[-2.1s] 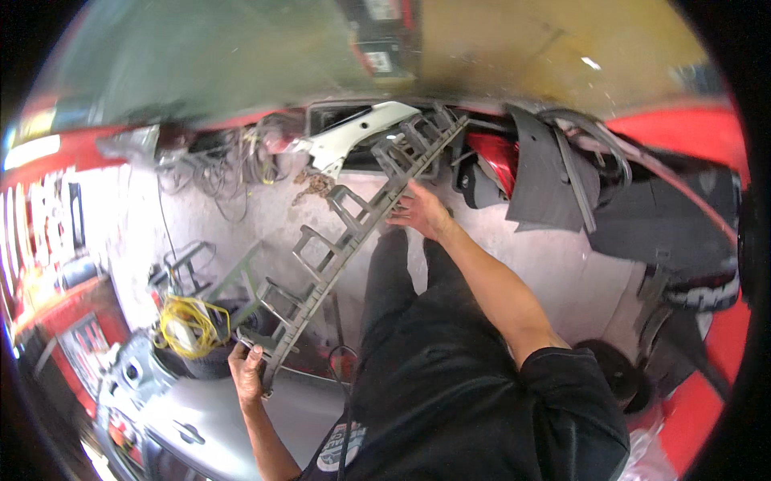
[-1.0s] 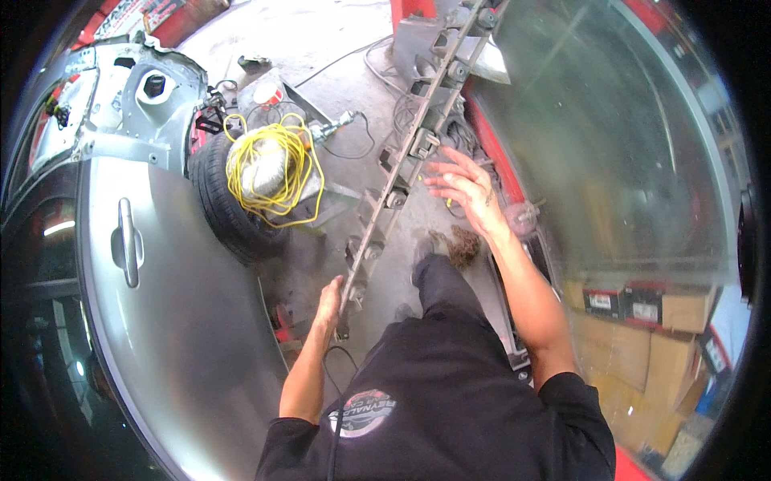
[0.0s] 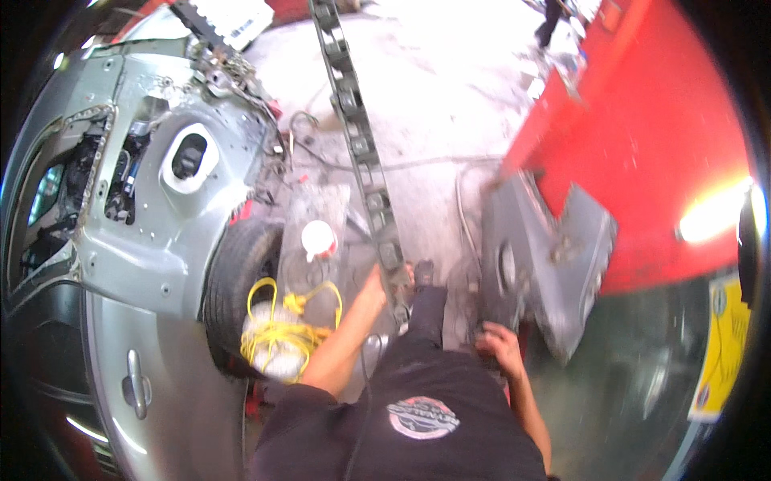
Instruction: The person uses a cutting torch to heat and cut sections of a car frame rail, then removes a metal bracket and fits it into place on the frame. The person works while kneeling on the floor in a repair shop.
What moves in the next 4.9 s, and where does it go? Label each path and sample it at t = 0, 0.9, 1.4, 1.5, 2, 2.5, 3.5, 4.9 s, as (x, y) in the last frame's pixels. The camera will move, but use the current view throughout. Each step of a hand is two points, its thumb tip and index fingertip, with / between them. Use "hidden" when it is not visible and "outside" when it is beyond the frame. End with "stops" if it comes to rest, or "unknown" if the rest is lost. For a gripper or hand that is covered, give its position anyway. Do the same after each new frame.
long gray bumper bracket with loop tabs: (359, 144) (327, 79) (322, 53) (324, 45) (343, 9) (332, 3) (247, 25) (204, 71)
left hand: (386, 256)/(405, 261) (353, 143)/(364, 146) (360, 105)/(364, 109) (358, 94)/(362, 96) (329, 51)/(334, 55) (322, 27)/(322, 31) (272, 18)/(266, 21) (210, 69)/(210, 75)
right hand: (487, 338)/(485, 327) (480, 124)/(477, 128) (389, 40)/(384, 44) (374, 36)/(369, 40) (344, 7)/(341, 12) (334, 1)/(328, 5) (283, 16)/(278, 14) (205, 63)/(200, 69)

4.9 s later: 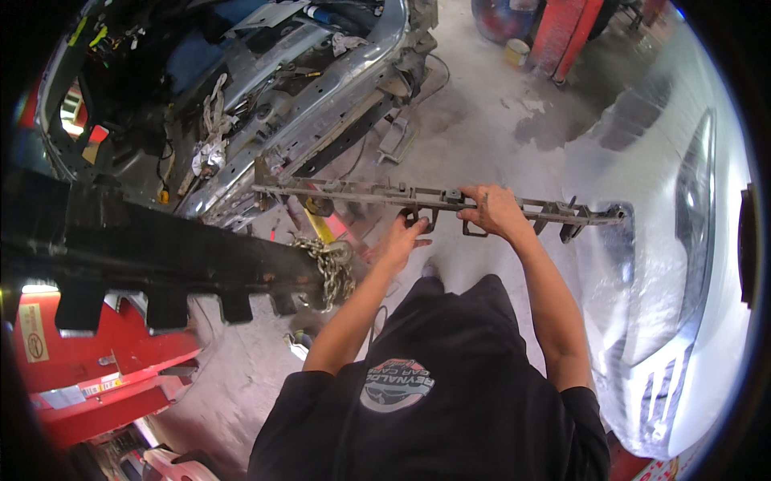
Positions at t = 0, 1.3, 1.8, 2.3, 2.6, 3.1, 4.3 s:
long gray bumper bracket with loop tabs: (436, 201) (426, 146) (384, 164) (359, 165) (348, 164) (325, 165) (308, 168)
left hand: (425, 220)/(421, 212) (380, 178)/(387, 180) (351, 192)/(356, 195) (326, 200)/(330, 201) (316, 200)/(320, 202) (299, 209)/(303, 214) (292, 209)/(291, 210)
right hand: (461, 216)/(463, 192) (455, 132)/(438, 122) (448, 124)/(430, 110) (455, 135)/(451, 126) (445, 128)/(445, 124) (384, 116)/(391, 121) (372, 121)/(379, 125)

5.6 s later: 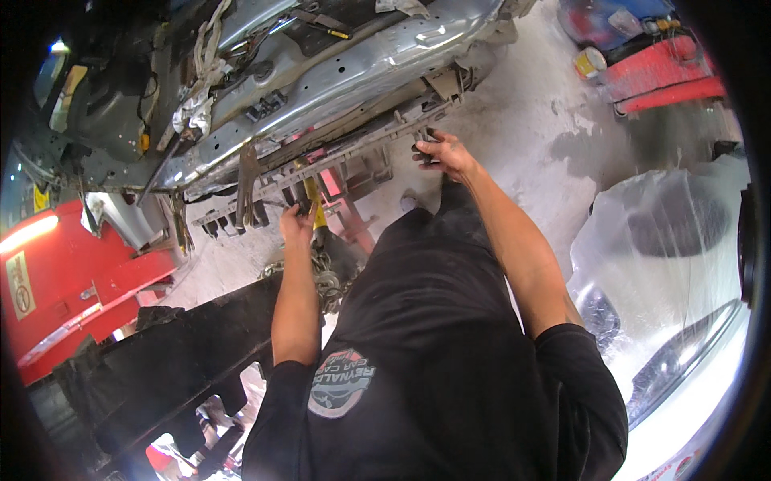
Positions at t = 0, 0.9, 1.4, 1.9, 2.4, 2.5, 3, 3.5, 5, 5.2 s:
long gray bumper bracket with loop tabs: (333, 162) (398, 191) (414, 189) (411, 178) (411, 174) (409, 173) (397, 161) (402, 152) (386, 146) (391, 150)
left hand: (297, 205)/(294, 201) (361, 222)/(353, 210) (365, 225)/(358, 215) (358, 217)/(356, 210) (360, 212)/(356, 203) (358, 211)/(357, 201) (353, 203)/(351, 194) (348, 201)/(350, 197) (366, 186)/(355, 178) (378, 188)/(367, 176)
right hand: (420, 144)/(427, 134) (513, 194)/(509, 175) (516, 192)/(511, 173) (513, 184)/(509, 163) (513, 179)/(510, 157) (513, 177)/(508, 155) (496, 158)/(495, 141) (489, 143)/(487, 132) (499, 116)/(496, 109) (508, 118)/(502, 112)

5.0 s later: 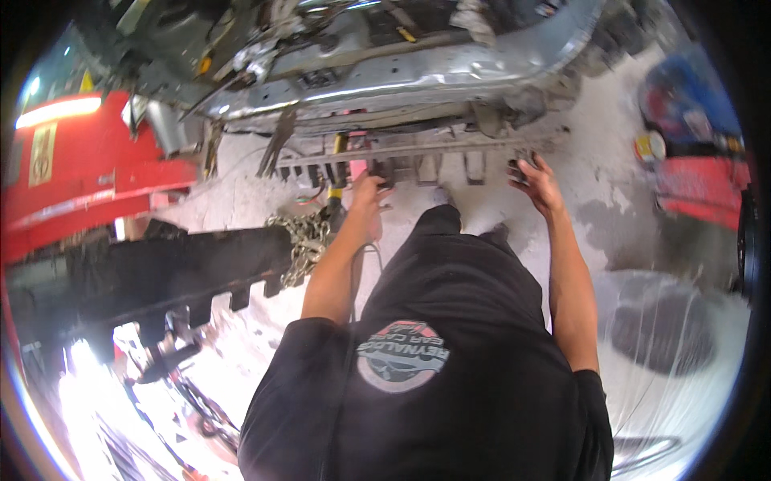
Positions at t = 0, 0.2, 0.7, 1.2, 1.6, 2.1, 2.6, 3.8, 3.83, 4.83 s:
long gray bumper bracket with loop tabs: (412, 152) (415, 157) (438, 172) (454, 178) (476, 185) (485, 179) (529, 120) (444, 216) (441, 216) (450, 212)
left hand: (383, 180)/(377, 168) (392, 185)/(387, 172) (416, 196)/(407, 180) (434, 199)/(427, 184) (431, 199)/(426, 189) (437, 192)/(435, 187) (465, 178)/(467, 171) (450, 221)/(456, 249) (450, 221)/(456, 250) (475, 229)/(483, 230)
right hand: (522, 164)/(527, 154) (532, 168)/(532, 159) (558, 194)/(565, 177) (577, 216)/(578, 195) (579, 215)/(582, 193) (595, 210)/(586, 185) (546, 194)/(546, 160) (530, 248)/(526, 229) (531, 246)/(527, 227) (549, 228)/(545, 215)

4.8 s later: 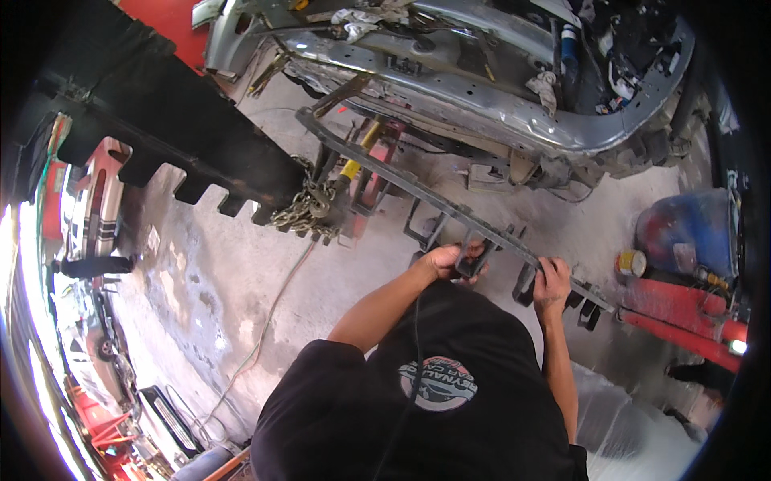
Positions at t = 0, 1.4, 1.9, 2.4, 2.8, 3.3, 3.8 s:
long gray bumper bracket with loop tabs: (464, 224) (450, 161) (486, 172) (496, 175) (523, 215) (513, 215) (481, 205)
left hand: (480, 246)/(483, 253) (462, 229)/(472, 222) (447, 233)/(455, 229) (449, 235)/(455, 232) (456, 227)/(453, 217) (453, 220)/(448, 203) (440, 212)/(435, 195)
right hand: (541, 272)/(542, 259) (522, 228)/(527, 204) (523, 232)/(526, 197) (542, 230)/(543, 197) (634, 256)/(616, 224) (628, 268)/(614, 247) (592, 271)/(583, 254)

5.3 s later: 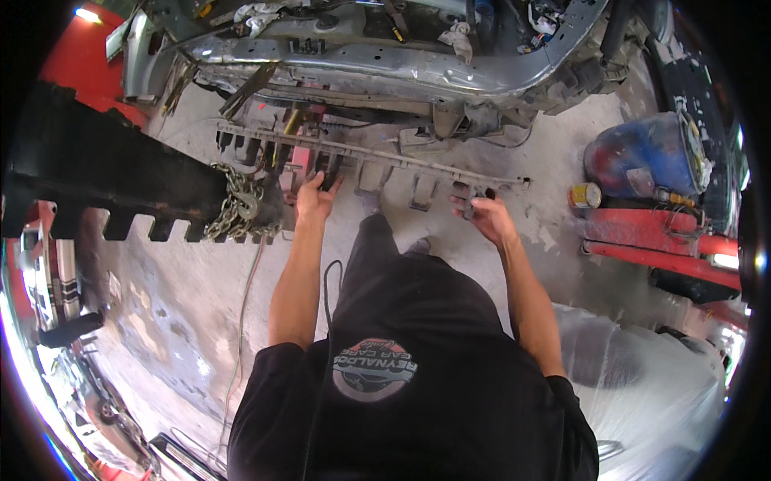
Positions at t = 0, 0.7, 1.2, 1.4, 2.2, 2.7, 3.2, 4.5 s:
long gray bumper bracket with loop tabs: (369, 156) (355, 115) (357, 111) (359, 107) (360, 117) (361, 108) stops
left hand: (318, 173)/(318, 166) (304, 133)/(304, 126) (313, 130)/(312, 125) (315, 128)/(314, 124) (314, 136)/(306, 123) (313, 130)/(311, 121) stops
right hand: (474, 199)/(468, 178) (439, 135)/(453, 138) (449, 135)/(459, 135) (451, 134)/(460, 134) (448, 146)/(460, 138) (448, 136)/(460, 133) stops

